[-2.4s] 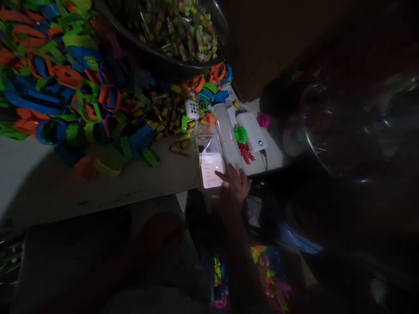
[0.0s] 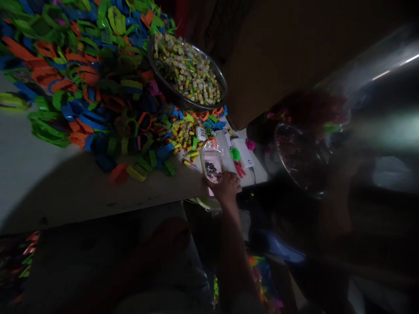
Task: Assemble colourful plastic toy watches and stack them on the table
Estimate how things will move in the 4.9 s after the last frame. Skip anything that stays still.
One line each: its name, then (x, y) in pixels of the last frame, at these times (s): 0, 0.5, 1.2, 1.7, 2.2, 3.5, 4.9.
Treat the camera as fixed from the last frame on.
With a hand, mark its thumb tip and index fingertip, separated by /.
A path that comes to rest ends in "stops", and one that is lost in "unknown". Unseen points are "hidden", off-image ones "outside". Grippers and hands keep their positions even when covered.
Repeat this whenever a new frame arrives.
yellow toy watch: (137, 173) (137, 173) (137, 173) (137, 176) (106, 265) (102, 272) hidden
orange toy watch: (118, 174) (118, 174) (118, 174) (118, 174) (118, 174) (118, 174) (105, 177)
left hand: (204, 208)/(209, 208) (192, 234)/(193, 224) (128, 184)/(135, 175) (135, 184)/(137, 181) (85, 284)/(109, 234) (114, 283)/(124, 250) (107, 184)/(104, 183)
right hand: (205, 176)/(222, 172) (205, 176)/(222, 172) (187, 170)/(189, 164) (178, 188)/(177, 183) (124, 290)/(109, 273) (127, 256)/(119, 247) (178, 170)/(181, 156)

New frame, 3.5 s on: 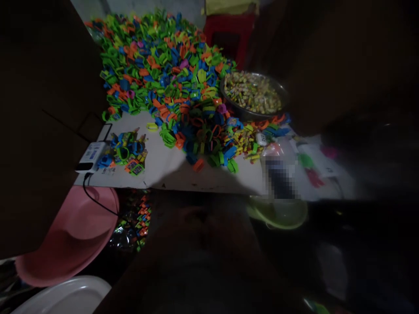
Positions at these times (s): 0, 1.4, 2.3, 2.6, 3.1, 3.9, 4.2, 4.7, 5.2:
yellow toy watch: (200, 214) (106, 146) (106, 146) (106, 146) (106, 146) (106, 146) (106, 146) hidden hidden
orange toy watch: (198, 164) (194, 164) (196, 202) (199, 205) (197, 205) (191, 202) (128, 155) (107, 144) (107, 144)
blue toy watch: (191, 159) (191, 159) (191, 159) (191, 159) (191, 159) (191, 159) (191, 159) (191, 158) (197, 192)
left hand: (204, 227)/(208, 210) (196, 168)/(193, 168) (205, 207)/(198, 192) (209, 212)/(205, 196) (207, 213)/(202, 196) (195, 197)/(192, 188) (136, 151)/(126, 143) (190, 156)/(189, 155) (202, 198)/(201, 181)
right hand: (210, 215)/(206, 206) (242, 167)/(244, 156) (227, 195)/(223, 192) (218, 203)/(215, 198) (212, 206)/(213, 193) (215, 193)/(217, 184) (249, 170)/(250, 160) (239, 181)/(241, 181) (218, 193)/(213, 185)

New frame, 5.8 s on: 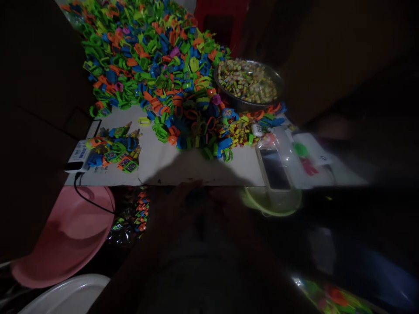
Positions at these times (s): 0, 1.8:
blue toy watch: (196, 196) (100, 149)
left hand: (201, 203)/(201, 181) (169, 132)/(167, 128)
right hand: (210, 202)/(206, 197) (228, 145)/(226, 143)

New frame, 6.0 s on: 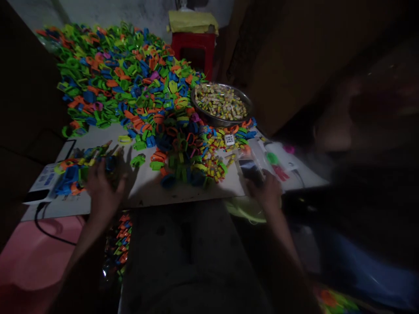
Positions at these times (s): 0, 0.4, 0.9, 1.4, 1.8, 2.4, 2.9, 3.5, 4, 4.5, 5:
blue toy watch: (168, 181) (168, 181) (168, 181) (168, 181) (168, 181) (164, 190) (176, 214) (177, 217) (177, 220) (173, 223) (70, 172)
left hand: (129, 175)/(107, 158) (171, 183)/(166, 175) unknown
right hand: (247, 180)/(261, 171) (240, 175)/(258, 166) (241, 174)/(260, 168) (241, 172)/(261, 162) (221, 181)/(219, 179) (205, 193)/(208, 192) (185, 217)/(184, 203) (192, 218)/(191, 203) (191, 219)/(189, 211) (187, 225)/(185, 213) (201, 199)/(202, 187)

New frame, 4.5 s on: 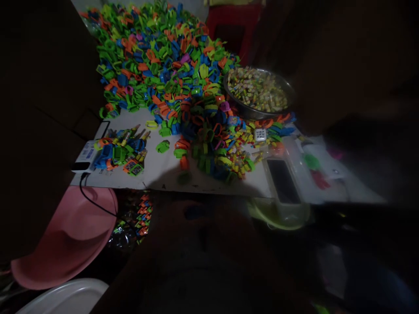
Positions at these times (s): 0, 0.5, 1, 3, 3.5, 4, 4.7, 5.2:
blue toy watch: (195, 212) (107, 149) hidden hidden hidden hidden hidden hidden
green toy watch: (184, 179) (184, 179) (184, 179) (184, 179) (187, 184) (203, 205) (212, 217) (208, 210)
left hand: (208, 219)/(204, 208) (132, 147)/(124, 138) (148, 134)/(138, 122) (175, 145)/(171, 139) (188, 184)/(181, 174) (195, 191)/(197, 186) (222, 226)/(214, 201) (216, 216)/(213, 199)
right hand: (208, 216)/(207, 204) (223, 193)/(226, 181) (224, 186)/(226, 177) (229, 185)/(230, 175) (241, 176)/(238, 170) (224, 207)/(222, 205) (224, 213)/(222, 209) (224, 216)/(222, 212)

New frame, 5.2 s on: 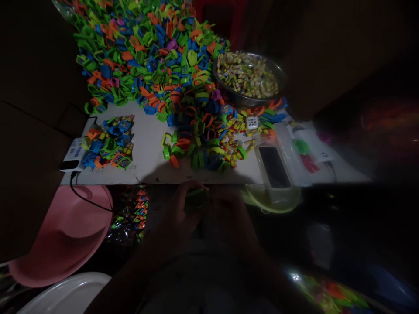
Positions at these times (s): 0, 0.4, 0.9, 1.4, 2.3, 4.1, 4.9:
green toy watch: (196, 197) (196, 197) (192, 201) (105, 144) (99, 147) stops
orange toy watch: (175, 161) (175, 161) (175, 161) (175, 161) (193, 180) (112, 146) (121, 146)
green toy watch: (198, 160) (198, 160) (198, 160) (198, 160) (198, 160) (198, 160) (182, 168)
left hand: (207, 203)/(203, 187) (202, 206)/(204, 190) (201, 205)/(195, 186) (115, 139)/(114, 128) (197, 185)/(190, 181) (122, 143)/(113, 135) (180, 171)/(176, 169)
right hand: (216, 203)/(214, 199) (216, 201)/(212, 201) (205, 207)/(206, 205) (235, 180)/(230, 165) (227, 183)/(228, 182) (238, 174)/(236, 165) unknown

